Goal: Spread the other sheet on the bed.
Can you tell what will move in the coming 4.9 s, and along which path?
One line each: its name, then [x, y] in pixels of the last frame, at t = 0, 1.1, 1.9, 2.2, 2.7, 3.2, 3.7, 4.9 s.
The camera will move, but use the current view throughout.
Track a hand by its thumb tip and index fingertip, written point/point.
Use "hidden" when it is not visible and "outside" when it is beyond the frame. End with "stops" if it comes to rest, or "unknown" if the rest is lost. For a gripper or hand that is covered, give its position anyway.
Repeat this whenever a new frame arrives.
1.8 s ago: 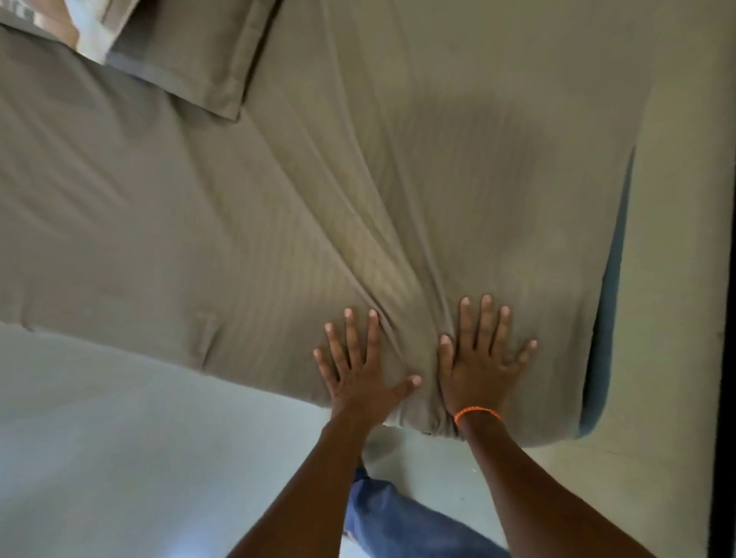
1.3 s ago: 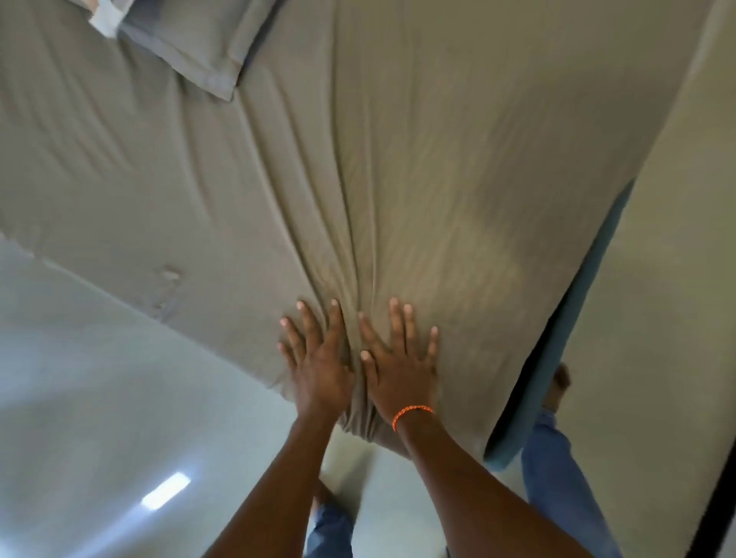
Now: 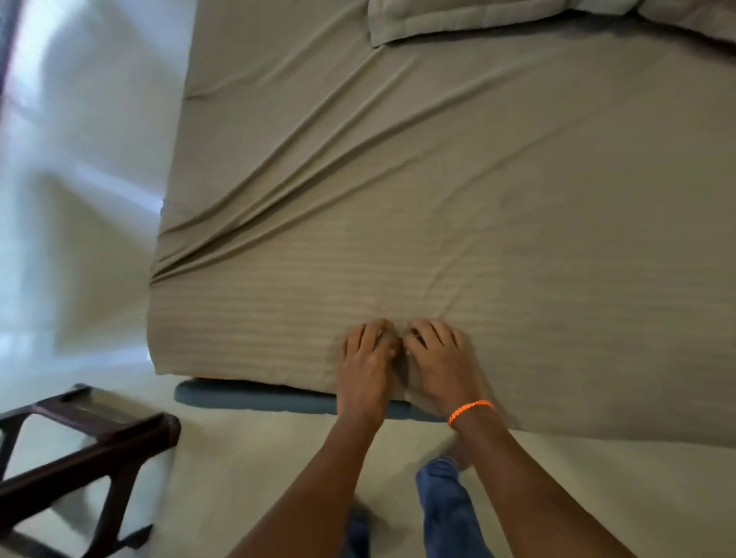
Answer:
taupe striped bed sheet: [449, 207] [341, 244] [285, 208] [247, 218] [331, 172] [410, 160] [403, 221] [615, 240]
left hand: [393, 358]/[397, 342] [225, 384]/[229, 380] [144, 386]/[146, 408] [134, 380]/[128, 389] [222, 357]/[225, 362] [294, 385]/[303, 396] [328, 413]/[329, 417] [535, 436]/[515, 417]
right hand: [416, 353]/[408, 342] [340, 402]/[342, 410] [163, 413]/[167, 409] [139, 377]/[161, 381] [216, 357]/[229, 356] [333, 405]/[347, 404] [365, 414]/[370, 425] [553, 416]/[551, 416]

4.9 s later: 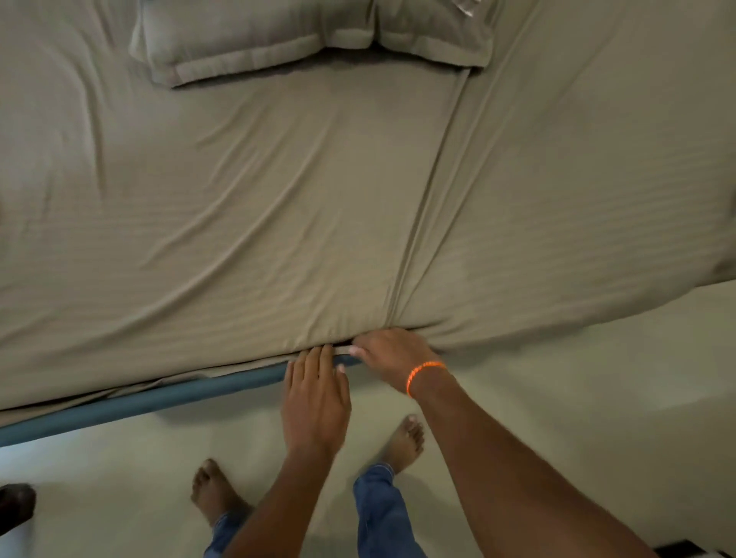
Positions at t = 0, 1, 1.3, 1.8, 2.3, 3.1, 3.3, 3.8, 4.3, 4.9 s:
taupe striped bed sheet: [368, 184] [428, 173] [441, 169] [481, 165] [480, 157] [528, 155] [559, 154] [562, 147] [603, 133] [601, 141]
left hand: [335, 365]/[328, 357] [426, 329]/[412, 341] [421, 314]/[405, 340] [523, 342]/[509, 313] [548, 305]/[505, 314] [621, 318]/[613, 292] [623, 316]/[605, 297] [602, 296]/[617, 293] [714, 231]/[705, 247] outside
right hand: [352, 345]/[360, 348] [454, 347]/[437, 335] [508, 335]/[509, 342] [607, 284]/[624, 277] [609, 313]/[600, 291] [618, 310]/[612, 301] [688, 260]/[688, 274] [711, 269]/[702, 264] outside outside

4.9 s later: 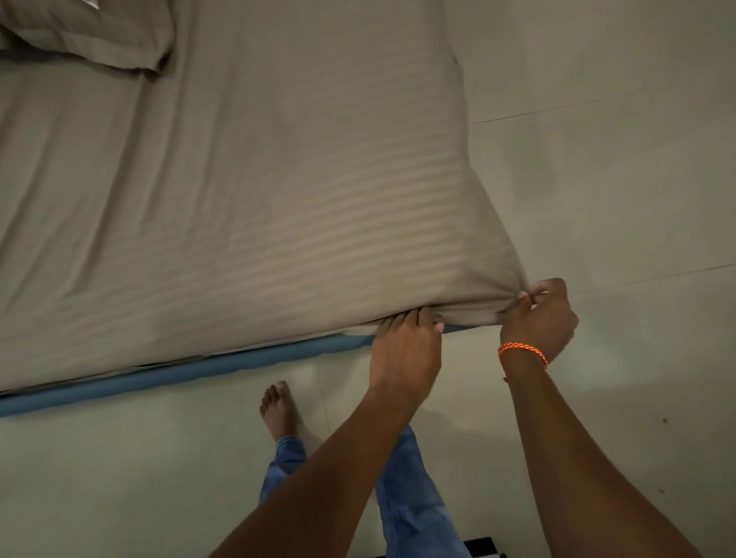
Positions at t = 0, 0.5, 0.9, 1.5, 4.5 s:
taupe striped bed sheet: [247, 184] [266, 155] [254, 133] [292, 102] outside
left hand: [439, 337]/[428, 325] [431, 308]/[424, 328] [423, 207]/[419, 232] [429, 165]/[436, 180] unknown
right hand: [532, 301]/[533, 293] [453, 301]/[453, 298] [479, 218]/[491, 218] [484, 190]/[482, 204] outside

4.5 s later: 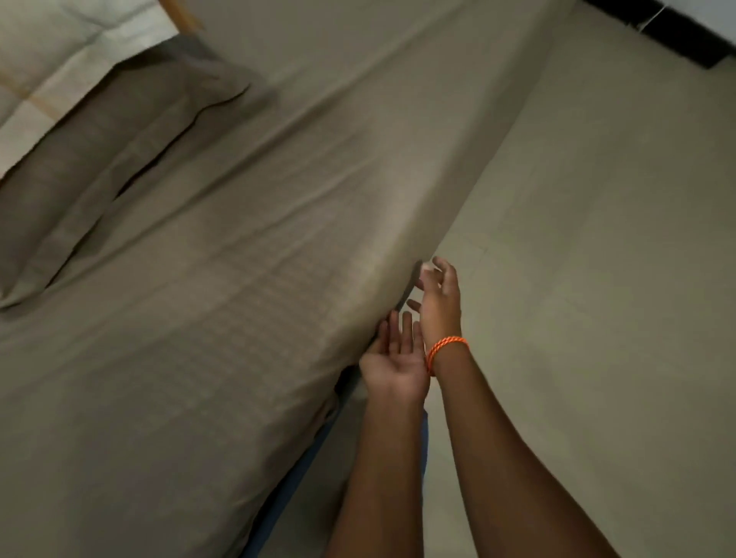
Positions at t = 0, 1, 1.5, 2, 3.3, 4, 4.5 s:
taupe striped bed sheet: [241, 230] [315, 79] outside outside outside outside outside

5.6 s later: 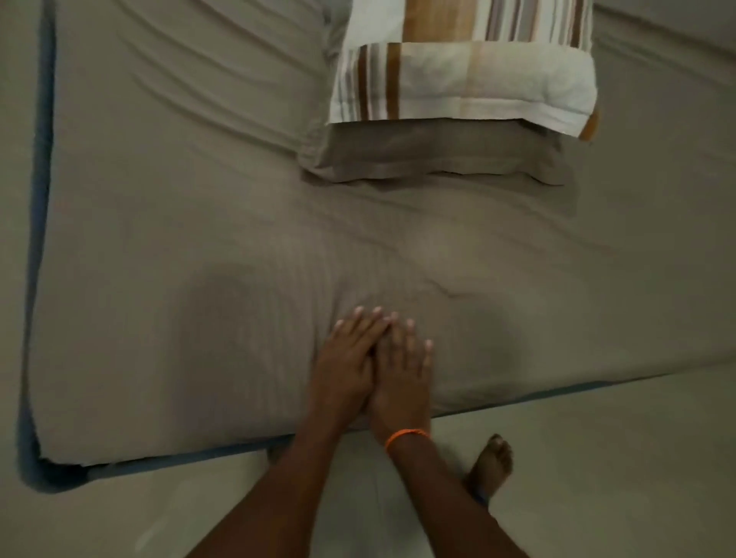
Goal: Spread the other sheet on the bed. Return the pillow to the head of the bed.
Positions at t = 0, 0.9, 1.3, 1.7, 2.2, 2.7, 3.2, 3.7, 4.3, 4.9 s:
taupe striped bed sheet: [368, 253] [260, 239] [265, 233] [278, 244] [460, 169] stops
cream and brown patterned pillow: [466, 52] [466, 52] [466, 52] [466, 52] [466, 52] outside outside outside [179, 22] [179, 22]
plain taupe pillow: [437, 147] [437, 147] [437, 147] [437, 147] [437, 147] [437, 147] [437, 147] [437, 147] [437, 29] [425, 26]
left hand: [369, 355]/[385, 315] [136, 415]/[143, 403] [123, 418]/[136, 409] [120, 440]/[131, 418] [191, 275]/[202, 269] outside outside outside [346, 28]/[333, 25] outside
right hand: [375, 370]/[389, 325] [147, 456]/[151, 428] [137, 457]/[137, 432] [116, 455]/[116, 444] [216, 257]/[211, 260] outside outside outside [405, 46]/[415, 18] [485, 21]/[499, 11]

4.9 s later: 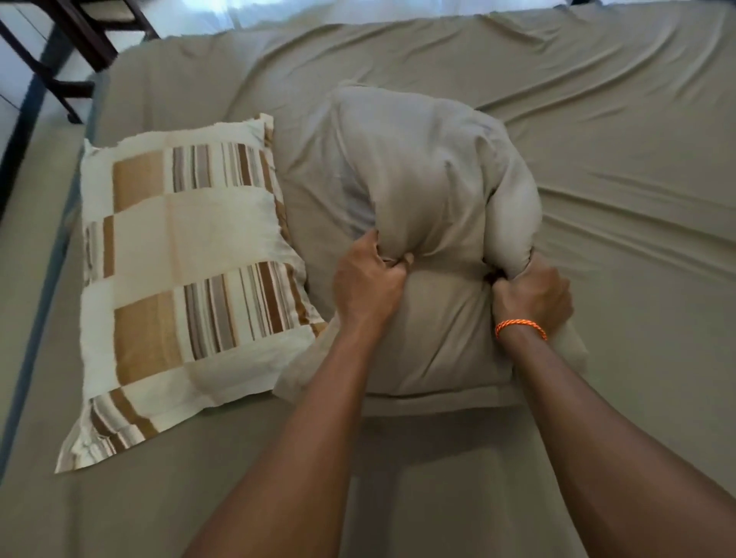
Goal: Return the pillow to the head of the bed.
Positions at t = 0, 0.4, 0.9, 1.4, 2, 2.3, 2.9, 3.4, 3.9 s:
taupe striped bed sheet: [460, 437] [460, 437] [460, 437] [554, 450] outside outside outside outside outside
plain taupe pillow: [437, 247] [243, 191] [200, 259] [200, 259] hidden hidden hidden hidden hidden
left hand: [411, 251]/[396, 240] [134, 204]/[81, 189] [220, 506]/[230, 459] outside/[378, 531] outside outside outside outside outside
right hand: [507, 281]/[521, 270] [307, 233]/[356, 215] [290, 411]/[326, 372] outside/[400, 533] outside outside outside outside outside

